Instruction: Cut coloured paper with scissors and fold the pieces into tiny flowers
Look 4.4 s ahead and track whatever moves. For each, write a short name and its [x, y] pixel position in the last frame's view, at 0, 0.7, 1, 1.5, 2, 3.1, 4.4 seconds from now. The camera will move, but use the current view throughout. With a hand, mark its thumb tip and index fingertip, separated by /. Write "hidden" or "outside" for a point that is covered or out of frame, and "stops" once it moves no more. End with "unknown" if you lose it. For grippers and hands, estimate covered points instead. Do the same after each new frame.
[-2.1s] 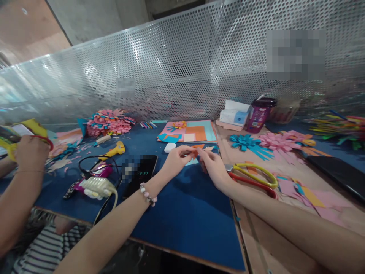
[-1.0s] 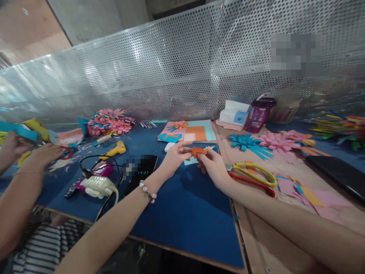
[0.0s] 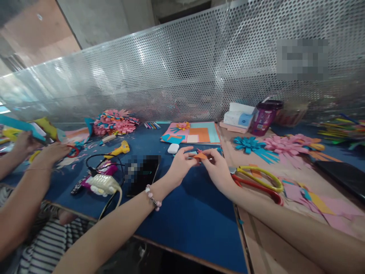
left hand: [200, 160]/[195, 147] [199, 162]/[193, 146] [193, 152]/[197, 150] [199, 156]/[200, 153] [197, 153]/[198, 153] [197, 153]/[199, 153] [195, 150]/[197, 153]

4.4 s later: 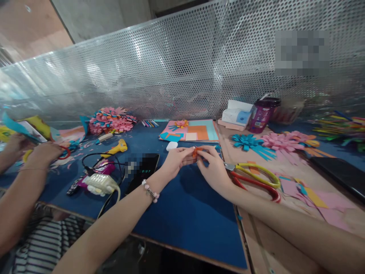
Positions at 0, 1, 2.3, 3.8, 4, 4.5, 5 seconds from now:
left hand: [195, 148]/[196, 151] [198, 152]/[199, 151] [198, 155]/[196, 154] [196, 151]/[197, 151] [196, 151]/[197, 152] [193, 150]/[195, 151] [193, 148]/[194, 152]
right hand: [199, 157]/[193, 153] [202, 151]/[200, 151] [200, 154]/[200, 156] [201, 155]/[201, 154] [201, 155]/[200, 155] [199, 157]/[194, 155] [199, 159]/[191, 157]

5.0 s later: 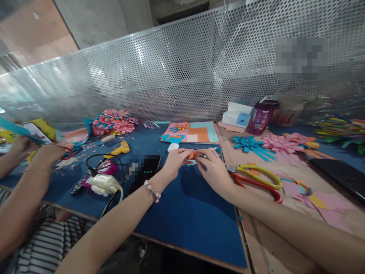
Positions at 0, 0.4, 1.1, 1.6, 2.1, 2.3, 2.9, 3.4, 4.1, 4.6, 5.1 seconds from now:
small folded orange paper: [192, 155] [191, 156] [197, 155] [201, 155] [199, 156] [199, 156] [200, 158] [195, 154] [194, 155] [197, 154] [198, 154]
left hand: [194, 150]/[195, 153] [193, 151]/[195, 153] [195, 151]/[197, 152] [199, 156]/[199, 157] [200, 161]/[200, 162] [200, 163]/[200, 163] [201, 163]/[200, 165] [198, 156]/[197, 160] [197, 156]/[195, 157] [198, 159]/[199, 158] [200, 159]/[200, 160]
right hand: [199, 160]/[192, 158] [199, 161]/[191, 159] [201, 153]/[198, 154] [203, 152]/[201, 154] [202, 154]/[199, 153] [200, 155]/[199, 153] [201, 155]/[201, 149] [202, 154]/[198, 148] [200, 156]/[196, 155] [200, 154]/[199, 154] [200, 154]/[200, 154]

